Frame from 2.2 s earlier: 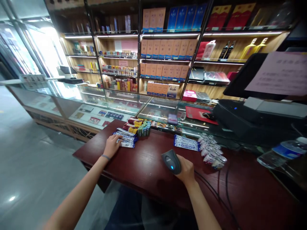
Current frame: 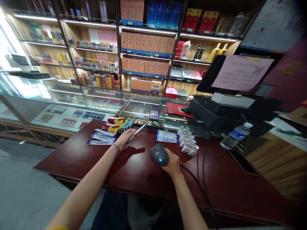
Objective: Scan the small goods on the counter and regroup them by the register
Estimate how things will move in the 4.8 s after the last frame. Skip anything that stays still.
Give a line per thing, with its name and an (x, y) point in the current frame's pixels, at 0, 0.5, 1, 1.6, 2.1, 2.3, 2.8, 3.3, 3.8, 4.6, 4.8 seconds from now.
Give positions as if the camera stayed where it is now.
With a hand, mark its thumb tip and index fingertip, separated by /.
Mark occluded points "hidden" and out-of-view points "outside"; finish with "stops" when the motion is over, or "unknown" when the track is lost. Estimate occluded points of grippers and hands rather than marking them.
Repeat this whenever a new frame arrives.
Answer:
dark gray handheld barcode scanner: (160, 155) (182, 157) (191, 160) (190, 160) (189, 160) (188, 160) (186, 158) (163, 154) (151, 158) (153, 159) (155, 157)
blue and white stick packet: (137, 132) (153, 133) (168, 140) (170, 140) (169, 140) (169, 140) (166, 141) stops
blue and white stick packet: hidden hidden hidden hidden hidden hidden hidden hidden (101, 133) (104, 134) (122, 134)
left hand: (136, 131)/(137, 132) (150, 136)/(150, 136) (164, 141)/(164, 140) (168, 141)/(168, 140) (167, 140)/(167, 138) (167, 140)/(167, 138) (156, 139)/(157, 137) (118, 138)/(118, 135) (100, 142)/(104, 136) (103, 140)/(106, 138) (116, 136)/(117, 135)
right hand: (160, 158)/(162, 149) (183, 160)/(185, 151) (191, 162)/(194, 154) (192, 162)/(194, 154) (190, 162)/(193, 155) (190, 161)/(192, 154) (187, 161)/(189, 152) (163, 156)/(165, 148) (154, 158)/(153, 152) (155, 160)/(155, 152) (156, 159)/(157, 151)

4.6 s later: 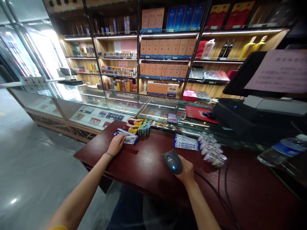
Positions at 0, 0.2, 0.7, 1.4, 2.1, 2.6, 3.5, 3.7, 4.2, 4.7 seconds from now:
dark gray handheld barcode scanner: (173, 162) (175, 161) (175, 159) (179, 159) (217, 169) (222, 173) (221, 173) (220, 173) (216, 170) (188, 159)
blue and white stick packet: (126, 133) (142, 134) (154, 136) (151, 134) (173, 137) (188, 149) (189, 147) (189, 148) (187, 147) (187, 147)
left hand: (125, 138)/(127, 137) (136, 136)/(137, 135) (151, 139)/(152, 137) (150, 138)/(150, 137) (166, 142)/(169, 133) (182, 150)/(184, 147) (184, 148)/(186, 145) (185, 148)/(187, 145) (176, 145)/(177, 140) (144, 138)/(144, 135)
right hand: (175, 164)/(175, 155) (176, 163)/(178, 155) (177, 162)/(180, 153) (181, 163)/(182, 154) (216, 172)/(220, 163) (221, 175)/(226, 167) (221, 175)/(224, 167) (220, 175)/(223, 167) (216, 173)/(220, 165) (188, 162)/(190, 154)

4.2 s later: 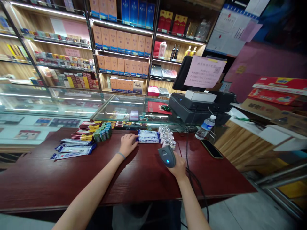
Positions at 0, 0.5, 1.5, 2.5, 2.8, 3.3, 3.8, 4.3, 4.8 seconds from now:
dark gray handheld barcode scanner: (167, 156) (144, 155) (135, 161) (140, 158) (141, 157) (140, 157) (138, 158) (155, 155) (170, 156)
blue and white stick packet: hidden hidden (77, 149) (112, 135) (118, 136) (119, 139) (118, 138) (122, 137) (148, 144)
left hand: (138, 142)/(138, 137) (100, 144)/(101, 140) (78, 155)/(80, 151) (107, 139)/(110, 136) (118, 143)/(120, 138) (115, 145)/(115, 142) (114, 144)/(114, 142) (115, 143)/(117, 142) (141, 147)/(144, 145)
right hand: (168, 158)/(169, 151) (145, 157)/(146, 149) (138, 161)/(136, 154) (141, 160)/(142, 152) (142, 160)/(143, 151) (142, 159)/(143, 150) (140, 162)/(140, 153) (156, 157)/(157, 148) (169, 158)/(172, 150)

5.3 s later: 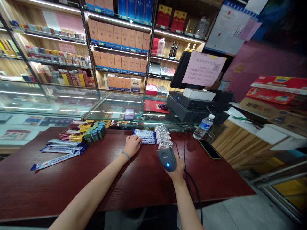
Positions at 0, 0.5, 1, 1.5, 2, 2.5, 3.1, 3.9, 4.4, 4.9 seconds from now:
dark gray handheld barcode scanner: (167, 159) (167, 159) (164, 158) (140, 157) (130, 162) (132, 160) (134, 157) (134, 159) (155, 155) (168, 156)
blue and white stick packet: (56, 161) (56, 161) (56, 161) (56, 161) (59, 159) (71, 155) (109, 137) (104, 135) (113, 136) (139, 142)
left hand: (140, 143)/(142, 141) (140, 142)/(143, 139) (134, 144)/(136, 138) (84, 151)/(86, 145) (59, 161)/(63, 156) (64, 158)/(69, 156) (106, 141)/(108, 138) (103, 141)/(103, 139) (107, 142)/(111, 137) (133, 145)/(137, 140)
right hand: (166, 159)/(169, 152) (166, 159)/(169, 152) (164, 159)/(166, 151) (141, 158)/(142, 150) (134, 162)/(132, 154) (134, 162)/(134, 153) (137, 161)/(139, 150) (137, 161)/(136, 151) (155, 158)/(157, 148) (167, 158)/(171, 149)

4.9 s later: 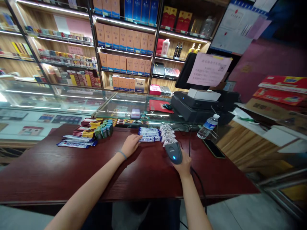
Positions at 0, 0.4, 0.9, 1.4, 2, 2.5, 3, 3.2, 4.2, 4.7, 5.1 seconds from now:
dark gray handheld barcode scanner: (174, 153) (173, 153) (172, 154) (170, 153) (147, 150) (141, 153) (141, 154) (141, 153) (137, 155) (140, 154) (156, 151)
blue and white stick packet: (146, 139) (151, 140) (152, 140) (151, 140) (147, 140) stops
blue and white stick packet: hidden hidden hidden hidden hidden (73, 137) (76, 140) (73, 138) (116, 135) stops
left hand: (139, 142)/(143, 137) (145, 141)/(149, 139) (147, 141)/(149, 137) (146, 141)/(147, 136) (93, 143)/(94, 138) (72, 144)/(78, 136) (73, 145)/(77, 140) (72, 142)/(74, 138) (114, 137)/(116, 134) (114, 136)/(114, 135) (114, 137)/(114, 137)
right hand: (172, 154)/(177, 146) (173, 155)/(176, 147) (172, 155)/(175, 147) (170, 155)/(172, 147) (148, 152)/(149, 144) (143, 155)/(143, 147) (143, 155)/(143, 147) (142, 154)/(143, 147) (139, 158)/(139, 148) (142, 155)/(141, 147) (157, 153)/(158, 145)

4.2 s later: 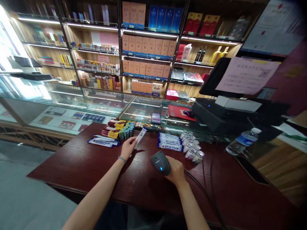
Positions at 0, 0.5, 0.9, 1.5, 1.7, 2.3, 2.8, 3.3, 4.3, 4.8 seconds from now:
dark gray handheld barcode scanner: (161, 163) (164, 162) (182, 162) (200, 167) (200, 168) (200, 167) (198, 167) (190, 163) (160, 162) (161, 162)
blue and white stick packet: (140, 138) (138, 138) (138, 138) (172, 151) (174, 150) (174, 149) (174, 150) (170, 149) stops
left hand: (138, 140)/(138, 138) (138, 139)/(137, 138) (138, 140)/(137, 140) (165, 151)/(170, 148) (168, 149)/(172, 148) (167, 149)/(171, 146) (168, 150)/(172, 146) (153, 146)/(156, 141) (102, 143)/(106, 136) (102, 145)/(106, 142)
right hand: (163, 166)/(163, 156) (166, 164)/(166, 154) (183, 164)/(185, 156) (199, 168)/(204, 161) (199, 168)/(203, 162) (198, 167)/(203, 162) (198, 168)/(202, 162) (191, 166)/(194, 159) (164, 161)/(162, 156) (163, 162)/(162, 156)

